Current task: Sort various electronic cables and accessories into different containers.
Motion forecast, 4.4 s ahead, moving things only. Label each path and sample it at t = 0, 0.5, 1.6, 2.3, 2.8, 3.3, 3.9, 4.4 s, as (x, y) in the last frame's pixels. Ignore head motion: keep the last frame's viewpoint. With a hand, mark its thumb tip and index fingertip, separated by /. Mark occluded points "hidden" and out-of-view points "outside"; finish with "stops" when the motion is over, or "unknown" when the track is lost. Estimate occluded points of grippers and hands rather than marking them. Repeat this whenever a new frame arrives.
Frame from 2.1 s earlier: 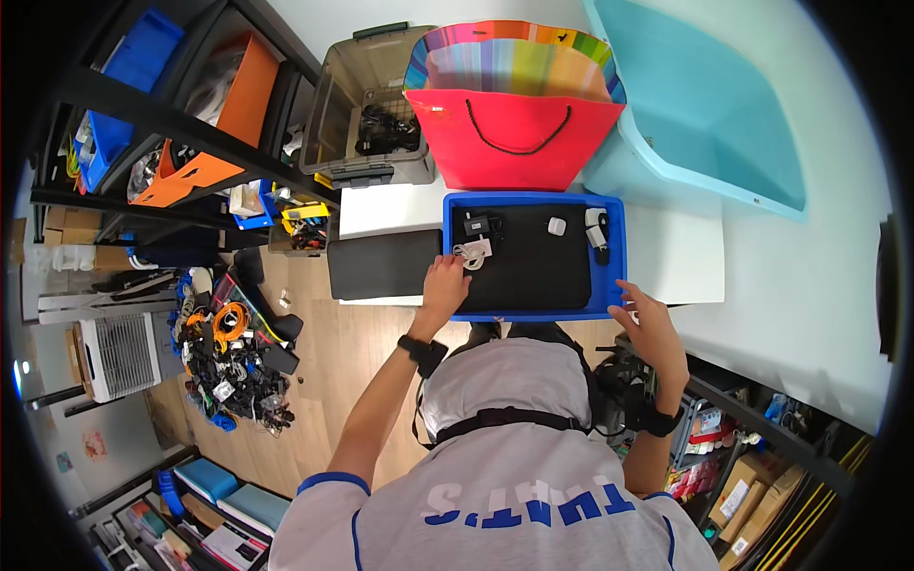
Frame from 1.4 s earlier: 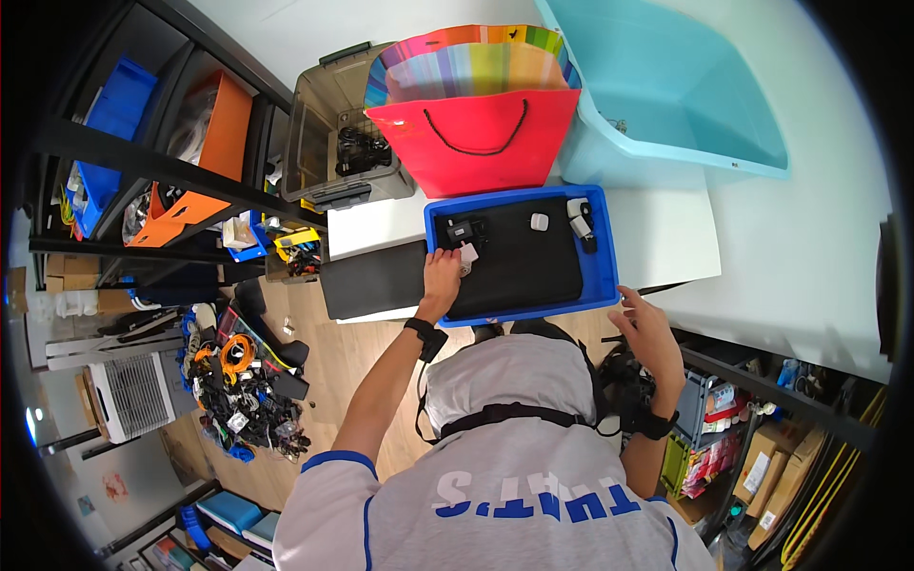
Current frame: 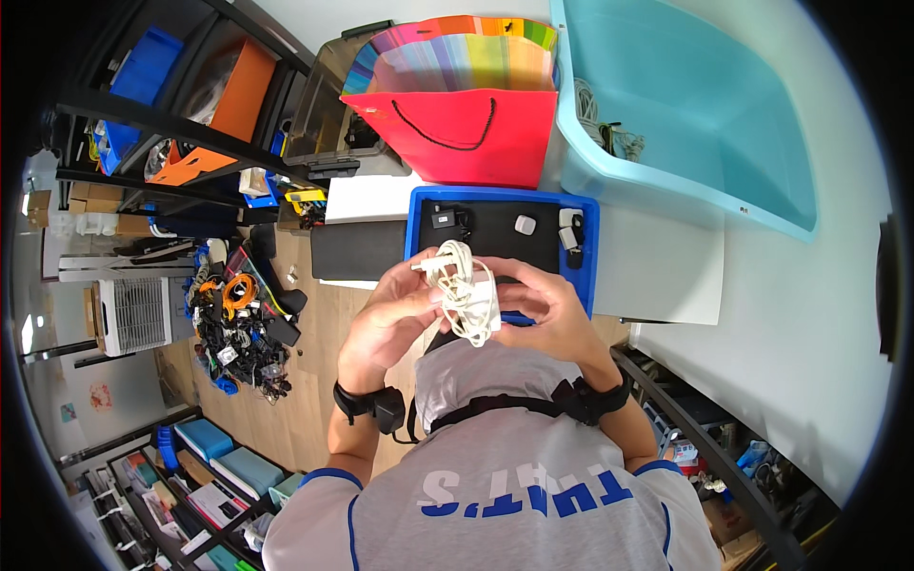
white power adapter with coiled cable: (466, 293) (358, 260) (352, 148) (345, 145) stops
black power adapter with cable: (448, 220) (448, 220) (448, 220) (448, 220) (448, 220) (448, 220) (466, 219) (487, 251)
left hand: (440, 294)/(457, 256) (368, 284)/(369, 212) (345, 148)/(345, 142) (344, 147)/(345, 143) (356, 184)/(356, 176) (450, 233)/(436, 211) (467, 225)/(446, 218) (479, 260)/(477, 241)
right hand: (490, 335)/(472, 265) (385, 266)/(381, 256) (350, 201)/(357, 207) (409, 229)/(414, 229) (512, 258)/(526, 258) (545, 294)/(556, 289) (575, 307)/(581, 300) (527, 291)/(542, 261)

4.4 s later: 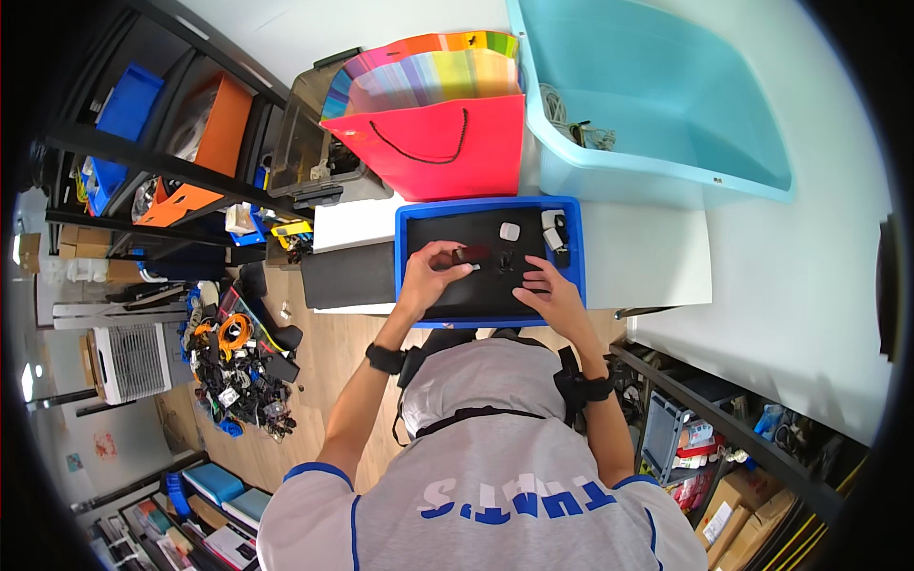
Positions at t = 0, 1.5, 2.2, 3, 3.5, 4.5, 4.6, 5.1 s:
black power adapter with cable: (473, 256) (300, 151) (354, 168) hidden hidden hidden hidden hidden
small white square plug charger: (510, 231) (510, 231) (510, 231) (510, 231) (510, 231) (501, 222) (496, 216) (450, 232)
left hand: (467, 268)/(462, 250) (304, 182)/(301, 175) (322, 179)/(315, 168) (355, 214)/(351, 203) (495, 240)/(488, 232) (503, 229)/(510, 236) (498, 227)/(503, 233) (455, 250)/(433, 240)
right hand: (517, 291)/(528, 260) (328, 161)/(342, 143) (370, 186)/(386, 176) (497, 260)/(511, 248) (541, 270)/(550, 254) (504, 227)/(504, 224) (500, 221)/(504, 217) (485, 208)/(471, 203)

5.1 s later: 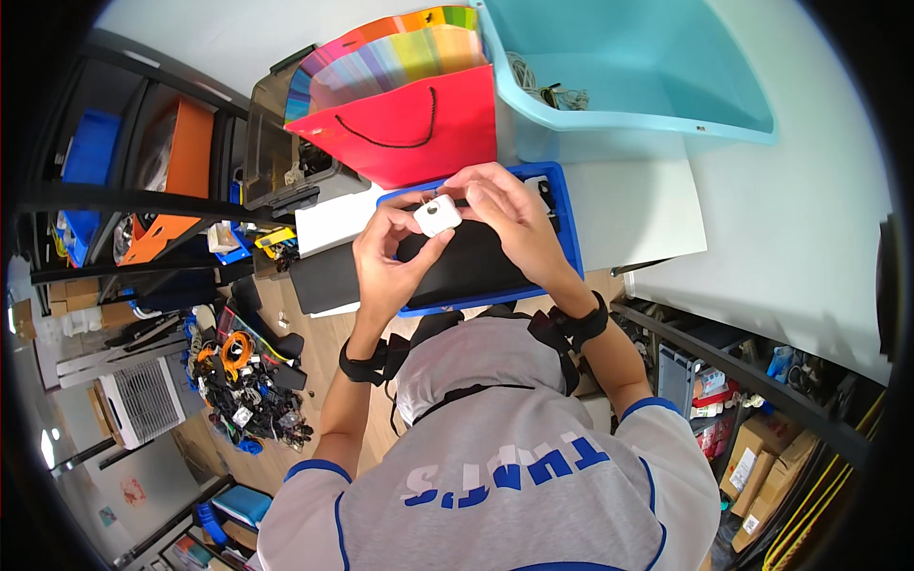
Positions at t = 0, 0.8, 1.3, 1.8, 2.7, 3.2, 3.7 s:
small white square plug charger: (437, 216) (276, 238) (272, 155) hidden hidden hidden hidden
white rectangular charger block: (539, 206) (539, 206) (539, 206) (539, 206) (539, 206) (537, 204) (522, 219)
left hand: (445, 233)/(420, 226) (285, 257)/(263, 223) (275, 158)/(264, 152) (305, 181)/(300, 174) (476, 230)/(471, 216) (506, 231)/(498, 213) (507, 235)/(514, 194)
right hand: (470, 186)/(454, 183) (274, 240)/(273, 196) (230, 110)/(212, 112) (300, 123)/(280, 135) (525, 214)/(537, 196) (541, 217)/(543, 205) (532, 228)/(530, 204)

